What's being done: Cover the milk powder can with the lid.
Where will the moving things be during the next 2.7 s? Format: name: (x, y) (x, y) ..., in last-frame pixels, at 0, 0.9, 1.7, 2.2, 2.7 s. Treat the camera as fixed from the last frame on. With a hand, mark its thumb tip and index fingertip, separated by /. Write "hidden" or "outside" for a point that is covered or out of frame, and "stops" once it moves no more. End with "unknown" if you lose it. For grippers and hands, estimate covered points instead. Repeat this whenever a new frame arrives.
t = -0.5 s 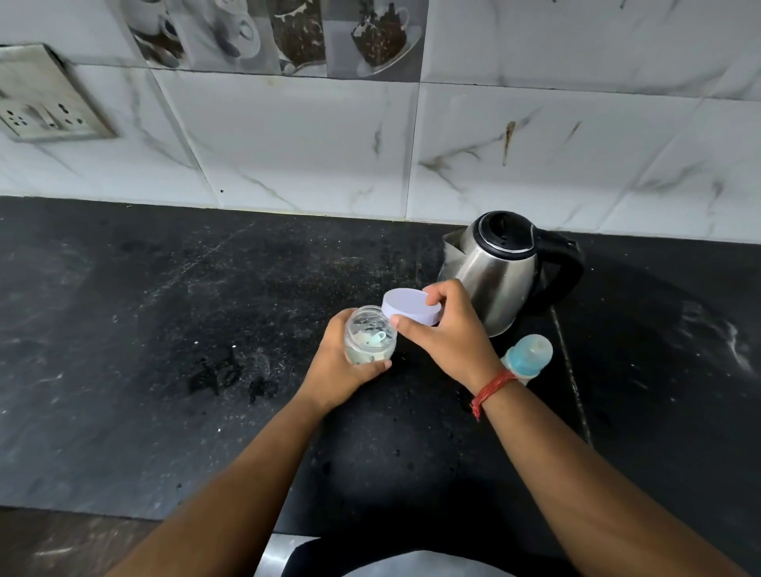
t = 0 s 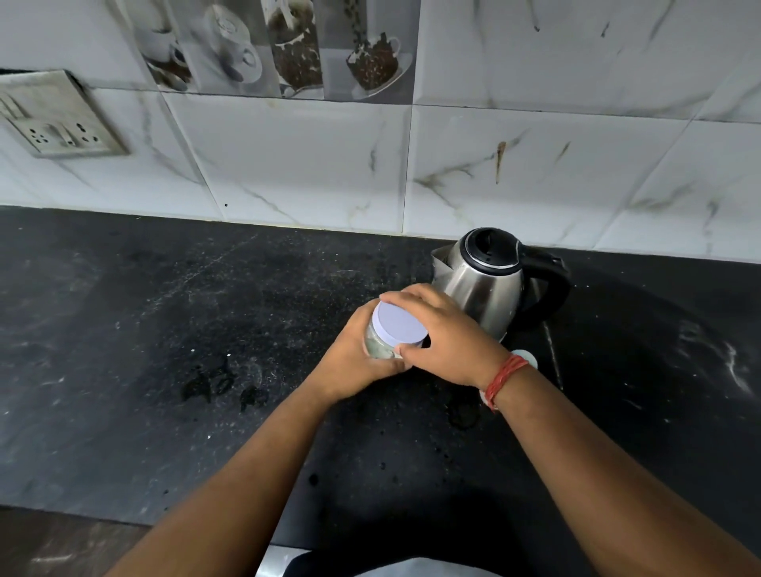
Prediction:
clear milk powder jar: (384, 339) (400, 326) (407, 336) (390, 341) (382, 368)
round lavender lid: (400, 322) (416, 308) (423, 307) (400, 315) (379, 349)
left hand: (411, 365)/(393, 302) (419, 353)/(406, 288) (431, 355)/(427, 293) (416, 358)/(392, 298) (395, 387)/(380, 336)
right hand: (405, 346)/(385, 296) (423, 335)/(411, 280) (405, 323)/(415, 285) (381, 333)/(408, 275) (404, 348)/(394, 331)

